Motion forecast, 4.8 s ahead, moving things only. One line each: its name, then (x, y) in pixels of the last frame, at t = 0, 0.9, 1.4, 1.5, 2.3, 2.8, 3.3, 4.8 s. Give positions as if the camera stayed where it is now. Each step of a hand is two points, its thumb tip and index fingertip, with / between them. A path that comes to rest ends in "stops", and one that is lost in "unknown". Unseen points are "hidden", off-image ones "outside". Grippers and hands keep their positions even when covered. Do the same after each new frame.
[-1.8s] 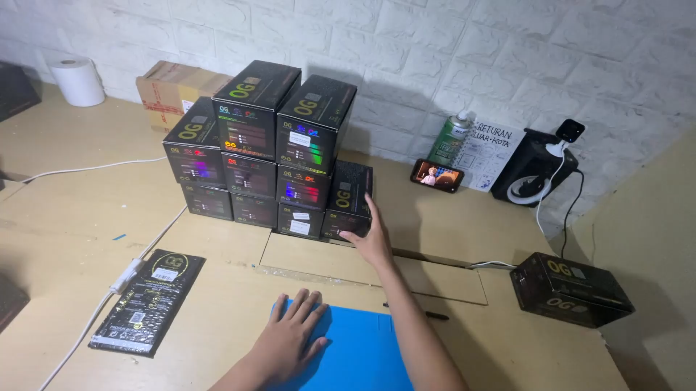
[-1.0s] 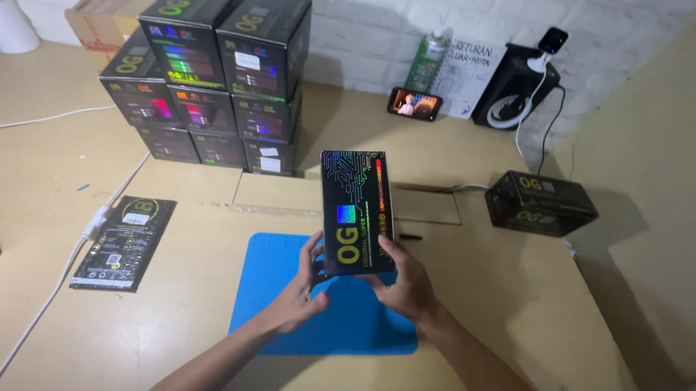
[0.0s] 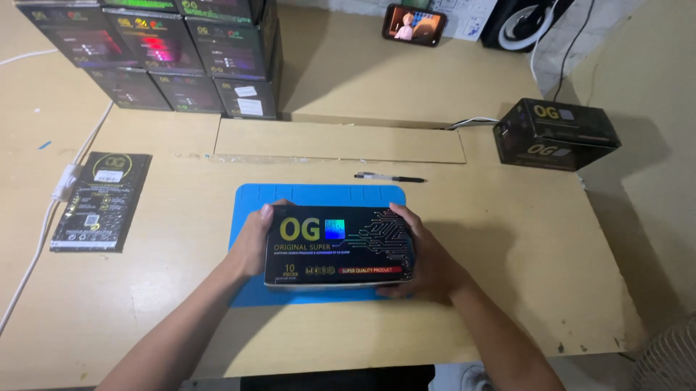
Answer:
black OG cardboard box: (338, 245) (328, 237) (328, 240) (329, 239) (331, 242) (332, 247) (332, 229) (331, 235)
left hand: (270, 200)/(304, 224) (357, 326)/(345, 265) (366, 321)/(345, 281) (370, 322)/(346, 282) (360, 323)/(345, 313) (362, 319)/(346, 309) (361, 314)/(348, 293) (255, 223)/(247, 233)
right hand: (387, 305)/(398, 205) (362, 241)/(351, 206) (339, 266)/(335, 208) (339, 266)/(335, 209) (337, 280)/(337, 227) (344, 235)/(339, 198) (343, 156)/(347, 127) (396, 250)/(387, 195)

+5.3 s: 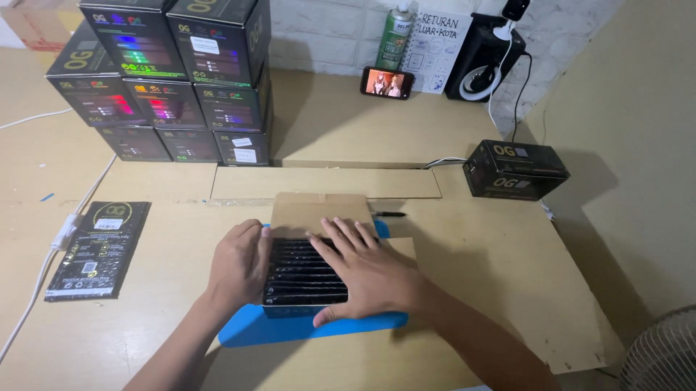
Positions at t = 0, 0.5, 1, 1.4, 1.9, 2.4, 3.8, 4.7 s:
black OG cardboard box: (321, 261) (322, 259) (376, 242) (365, 245) (361, 255) (353, 249) (320, 228) (317, 220)
stack of black OG packets: (310, 272) (333, 260) hidden hidden hidden hidden hidden hidden
left hand: (266, 229)/(259, 253) (202, 249)/(230, 252) (318, 292)/(320, 264) (352, 341)/(311, 252) (356, 330)/(291, 253) (344, 309)/(285, 246) (316, 284)/(252, 232) (297, 275)/(242, 230)
right hand: (314, 326)/(310, 235) (333, 304)/(345, 225) (431, 241)/(398, 232) (411, 251)/(365, 240) (430, 284)/(373, 256) (407, 267)/(364, 245) (371, 253)/(347, 231) (364, 245)/(338, 216)

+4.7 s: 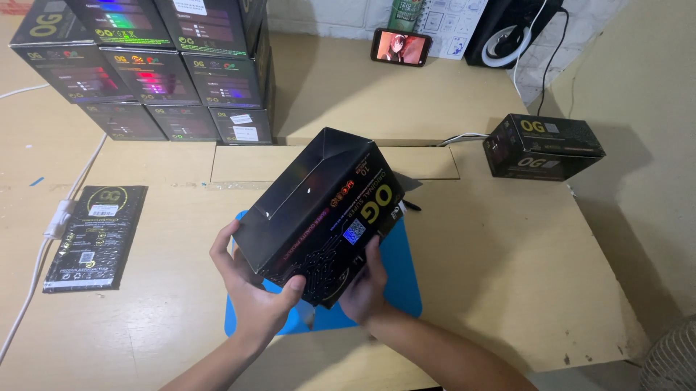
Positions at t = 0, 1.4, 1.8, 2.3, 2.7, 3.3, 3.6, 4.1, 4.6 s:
black OG cardboard box: (323, 215) (256, 180) (255, 191) (256, 198) (217, 132) (226, 141) stops
stack of black OG packets: hidden (435, 202) (463, 205) (440, 218) (439, 224) (408, 235) (380, 252) (374, 294) (339, 286)
left hand: (301, 277)/(239, 224) (229, 250)/(297, 234) (329, 298)/(314, 251) (285, 255)/(264, 246) (267, 191)/(263, 190) (284, 169)/(266, 135) (325, 260)/(356, 188) (365, 295)/(392, 296) (331, 324)/(319, 250)
right hand: (375, 239)/(346, 204) (467, 205)/(443, 174) (496, 209)/(462, 181) (475, 207)/(447, 194) (471, 201)/(443, 198) (444, 223)/(405, 213) (407, 234)/(380, 244) (394, 260)/(369, 264) (391, 295)/(367, 284)

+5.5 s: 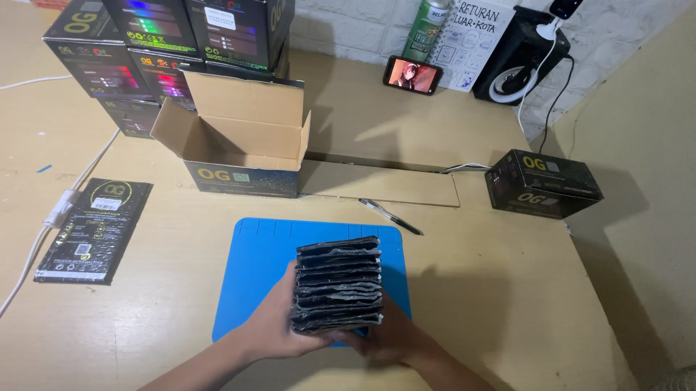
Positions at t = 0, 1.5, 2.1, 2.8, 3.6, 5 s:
stack of black OG packets: (337, 285) (353, 244) (347, 222) (337, 209) stops
black OG bubble-wrap packet: hidden hidden hidden (386, 220) (348, 285) (331, 323)
left hand: (341, 338)/(327, 258) (366, 251)/(340, 212) (362, 209)/(330, 213) (307, 222)/(305, 212) (359, 328)/(333, 241) (359, 354)/(362, 300)
right hand: (327, 336)/(322, 294) (354, 246)/(360, 229) (332, 210)/(354, 230) (386, 215)/(380, 232) (381, 336)/(390, 274) (455, 239)/(449, 230)

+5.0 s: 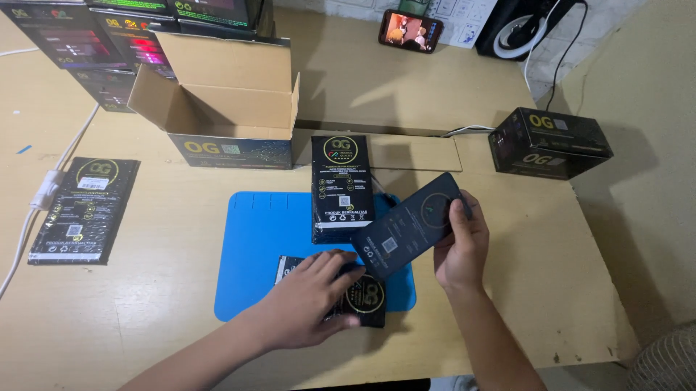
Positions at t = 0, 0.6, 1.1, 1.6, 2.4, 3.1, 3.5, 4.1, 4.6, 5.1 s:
phone screen with printed protective film: (411, 225) (348, 230) (338, 226) (337, 229) (322, 213) (324, 226) (321, 226) (311, 233) (331, 246) (332, 254)
left hand: (361, 323)/(363, 269) (313, 236)/(325, 223) (307, 249)/(316, 241) (310, 245)/(287, 253) (289, 245)/(289, 243) (285, 260)/(276, 254) (282, 259)/(282, 252) (278, 265)/(301, 210) (301, 261)/(327, 224) (298, 244)/(317, 240)
right hand: (458, 204)/(451, 194) (399, 236)/(397, 224) (395, 228)/(396, 229) (391, 241)/(397, 246) (385, 276)/(391, 273) (393, 262)/(400, 260) (390, 264)/(397, 261) (379, 275)/(385, 271) (394, 258)/(396, 260) (397, 241)/(394, 247)

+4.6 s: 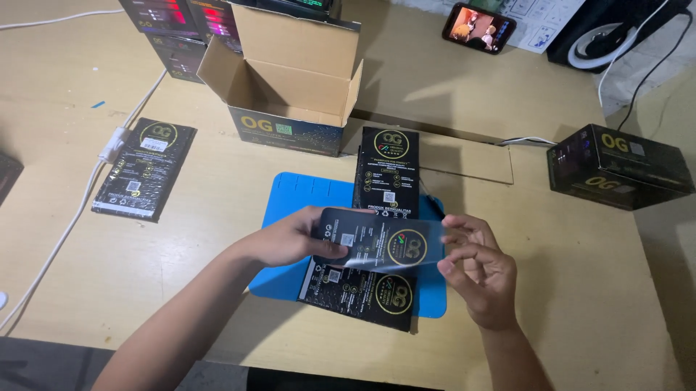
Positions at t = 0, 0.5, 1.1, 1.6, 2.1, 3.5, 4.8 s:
phone screen with printed protective film: (377, 241) (376, 249) (380, 254) (384, 249) (389, 243) (405, 221) (415, 230)
left hand: (347, 251)/(375, 218) (345, 233)/(363, 233) (344, 207)/(370, 230) (341, 219)/(348, 248) (352, 212)/(363, 242) (356, 227)/(386, 215) (358, 230)/(394, 217)
right hand: (441, 264)/(443, 266) (445, 247)/(440, 253) (451, 247)/(448, 255) (455, 249)/(451, 258) (461, 250)/(458, 262) (366, 293)/(373, 257) (453, 243)/(448, 207)

